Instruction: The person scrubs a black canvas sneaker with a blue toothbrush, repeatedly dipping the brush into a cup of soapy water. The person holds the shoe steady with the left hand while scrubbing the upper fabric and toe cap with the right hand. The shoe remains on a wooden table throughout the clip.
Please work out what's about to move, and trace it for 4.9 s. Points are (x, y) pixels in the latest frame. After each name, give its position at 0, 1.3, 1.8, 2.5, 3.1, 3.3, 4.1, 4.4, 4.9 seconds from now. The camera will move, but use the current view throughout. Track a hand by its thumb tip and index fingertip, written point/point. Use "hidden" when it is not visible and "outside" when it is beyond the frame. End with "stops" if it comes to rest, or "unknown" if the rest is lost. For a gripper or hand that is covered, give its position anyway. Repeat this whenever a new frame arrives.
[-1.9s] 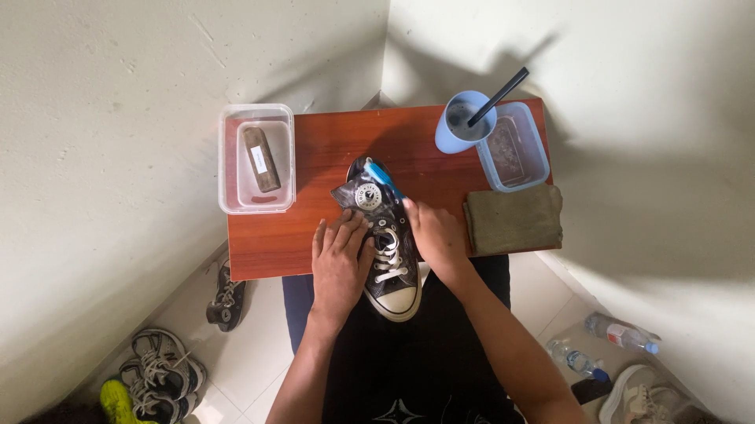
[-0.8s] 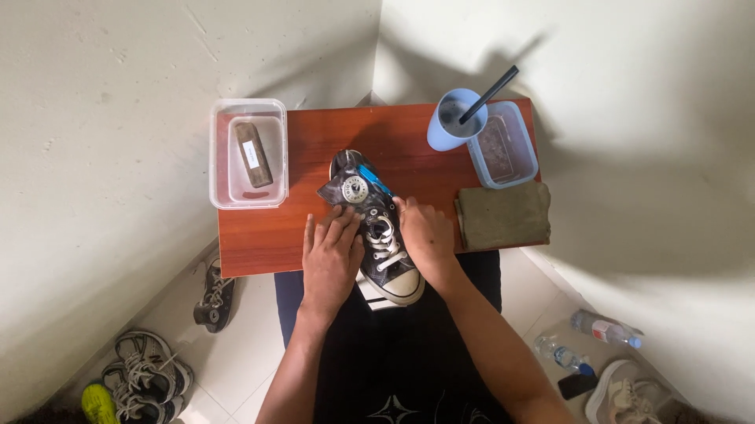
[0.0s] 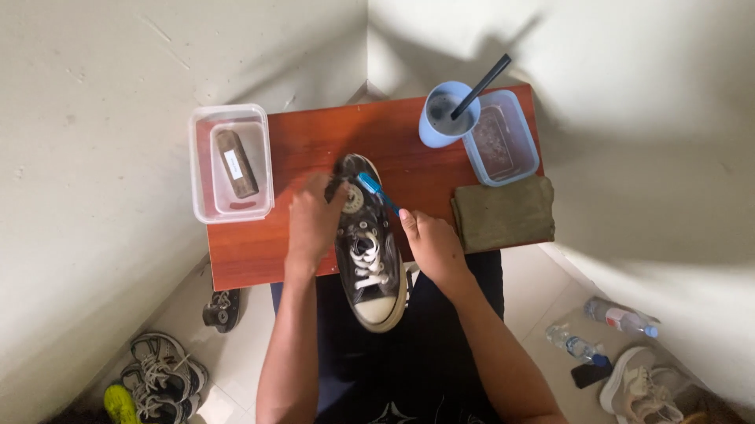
black canvas sneaker: (369, 243) (373, 240) (382, 251) (370, 225) (377, 237) stops
blue toothbrush: (380, 194) (420, 237) (450, 168) (454, 117) (410, 217) (404, 238) (404, 254) (388, 211) (389, 221)
left hand: (351, 184)/(340, 189) (347, 190)/(333, 162) (420, 196)/(415, 173) (448, 184)/(447, 152) (391, 245)/(389, 226) (388, 244)/(385, 225) (390, 241)/(385, 226) (386, 237)/(379, 222) (382, 243)/(373, 230)
right hand: (398, 214)/(410, 237) (450, 249)/(454, 281) (464, 202)/(463, 201) (483, 129)/(477, 131) (437, 247)/(428, 240) (429, 284)/(420, 252) (434, 303)/(415, 270) (413, 252)/(401, 219) (412, 257)/(398, 227)

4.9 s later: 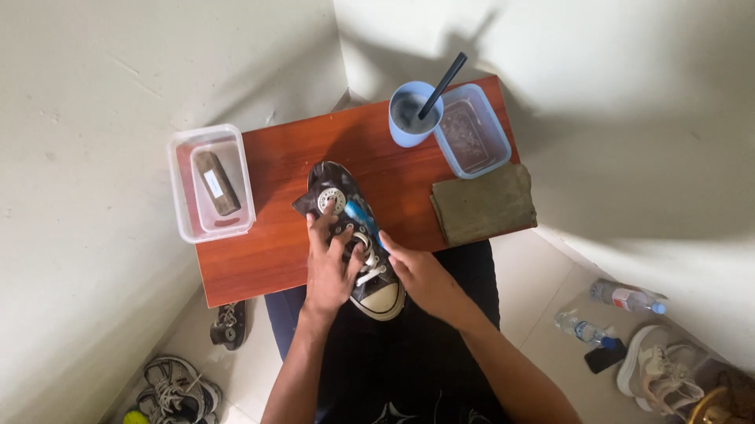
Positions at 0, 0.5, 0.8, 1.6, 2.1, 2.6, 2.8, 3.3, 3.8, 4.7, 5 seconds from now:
blue toothbrush: (367, 223) (356, 221) (383, 241) (386, 249) (383, 247) (377, 226) (383, 240) (375, 230) (380, 230) (379, 243) (382, 249)
right hand: (392, 256)/(377, 227) (396, 244)/(369, 222) (419, 270)/(397, 248) (416, 287)/(398, 256) (413, 287)/(399, 255) (407, 270)/(393, 237) (417, 286)/(400, 252) (410, 273)/(392, 239) (412, 273)/(395, 239) (409, 288)/(396, 255) (414, 295)/(398, 259)

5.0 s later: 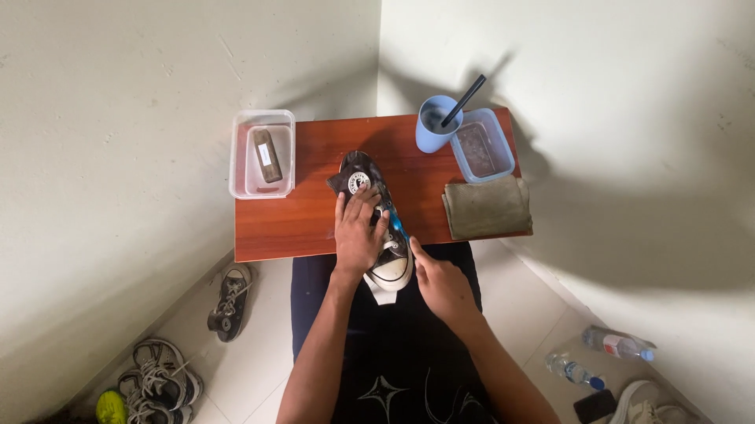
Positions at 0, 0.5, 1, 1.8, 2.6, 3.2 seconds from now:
blue toothbrush: (400, 227) (399, 225) (404, 232) (394, 213) (395, 213) (380, 187)
left hand: (388, 212)/(380, 198) (389, 214)/(383, 200) (389, 215)/(383, 203) (379, 219)/(382, 213) stops
right hand: (422, 270)/(412, 239) (419, 263)/(411, 236) (424, 271)/(417, 244) (415, 259)/(406, 230) (418, 259)/(407, 227) (405, 223)/(392, 201)

